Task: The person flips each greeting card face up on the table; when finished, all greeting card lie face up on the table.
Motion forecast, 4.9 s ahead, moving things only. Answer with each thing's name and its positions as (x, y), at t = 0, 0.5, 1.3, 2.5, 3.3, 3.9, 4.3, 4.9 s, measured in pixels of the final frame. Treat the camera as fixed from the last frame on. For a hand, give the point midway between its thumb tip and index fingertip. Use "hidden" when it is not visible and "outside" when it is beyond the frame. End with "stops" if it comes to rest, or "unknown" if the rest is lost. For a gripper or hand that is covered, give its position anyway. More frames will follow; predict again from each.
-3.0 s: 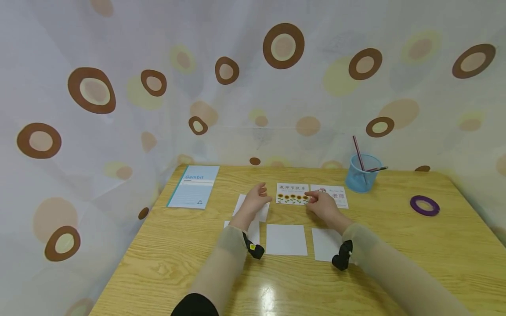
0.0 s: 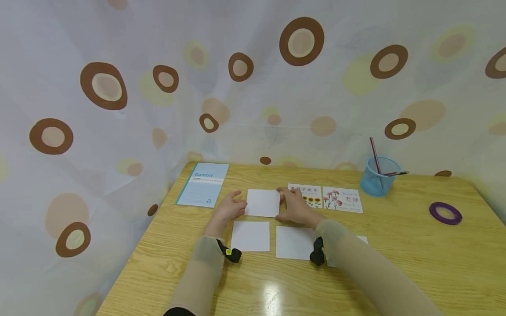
greeting card with red 老师您辛苦了 calligraphy: (263, 203) (262, 198) (263, 196) (264, 197) (264, 198) (265, 196) (267, 193) (270, 196)
left hand: (250, 194) (251, 193) (250, 187) (255, 194) (255, 190) (256, 191) (261, 192) (263, 196)
right hand: (281, 201) (281, 193) (285, 195) (287, 191) (284, 194) (284, 196) (284, 192) (289, 189)

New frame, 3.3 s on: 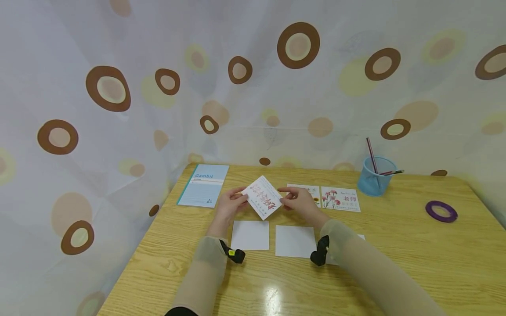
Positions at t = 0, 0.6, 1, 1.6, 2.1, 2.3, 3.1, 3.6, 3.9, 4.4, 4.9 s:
greeting card with red 老师您辛苦了 calligraphy: (263, 197) (264, 195) (266, 192) (269, 195) (271, 196) (271, 195) (268, 191) stops

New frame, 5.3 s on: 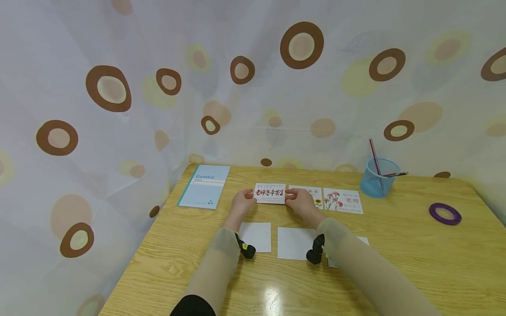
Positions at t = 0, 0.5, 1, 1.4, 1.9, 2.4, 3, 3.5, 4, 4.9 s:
greeting card with red 桃李满天下 calligraphy: (364, 241) (364, 241) (364, 241) (364, 241) (364, 241) (364, 241) (364, 241) (364, 241) (364, 241) (350, 252)
left hand: (260, 194) (260, 194) (259, 193) (260, 194) (257, 201) (256, 209) (280, 213) (311, 227) (330, 238) (337, 247)
right hand: (290, 194) (289, 195) (290, 196) (291, 197) (290, 204) (287, 212) (308, 217) (338, 228) (362, 238) (364, 249)

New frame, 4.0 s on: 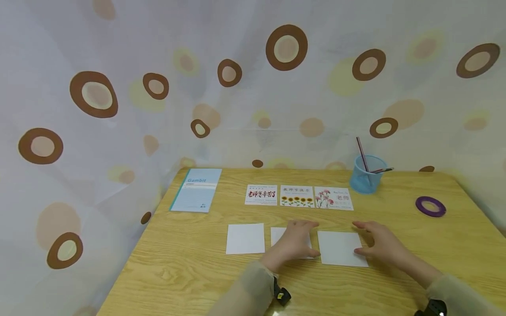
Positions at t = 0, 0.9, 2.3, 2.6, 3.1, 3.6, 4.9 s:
greeting card with red 桃李满天下 calligraphy: (342, 248) (347, 243) (365, 240) (360, 233) (359, 227) (360, 221) (361, 235)
left hand: (322, 235) (329, 244) (335, 238) (333, 233) (332, 226) (329, 218) (331, 226)
right hand: (353, 234) (355, 245) (357, 240) (357, 231) (359, 220) (364, 218) (363, 220)

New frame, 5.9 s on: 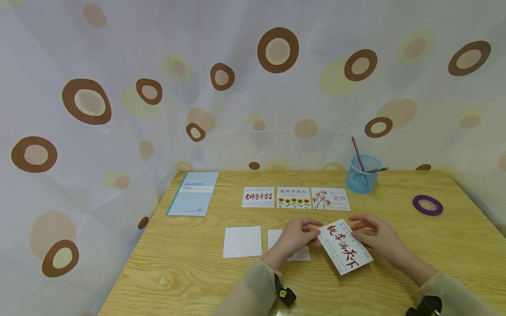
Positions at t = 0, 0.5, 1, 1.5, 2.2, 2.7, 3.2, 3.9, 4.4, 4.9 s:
greeting card with red 桃李满天下 calligraphy: (345, 247) (336, 233) (340, 231) (340, 229) (336, 226) stops
left hand: (326, 226) (319, 220) (319, 224) (321, 227) (318, 226) (318, 225) (318, 225) (318, 222) (309, 217) (286, 218)
right hand: (352, 223) (354, 224) (360, 221) (360, 216) (355, 216) (354, 216) (352, 217) (353, 217) (354, 210) (337, 215)

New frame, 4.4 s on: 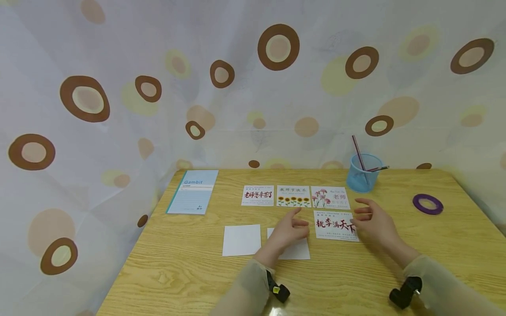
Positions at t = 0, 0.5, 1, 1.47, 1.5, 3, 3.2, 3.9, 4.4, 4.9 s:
pink blossom greeting card: (289, 245) (289, 245) (289, 245) (289, 245) (289, 245) (289, 237) (289, 232) (290, 219) stops
left hand: (309, 216) (286, 216) (273, 218) (271, 223) (271, 224) (274, 225) (274, 221) (273, 213) (275, 215) (276, 217)
right hand: (354, 209) (336, 214) (321, 225) (316, 232) (316, 232) (313, 226) (313, 222) (316, 214) (316, 216) (316, 219)

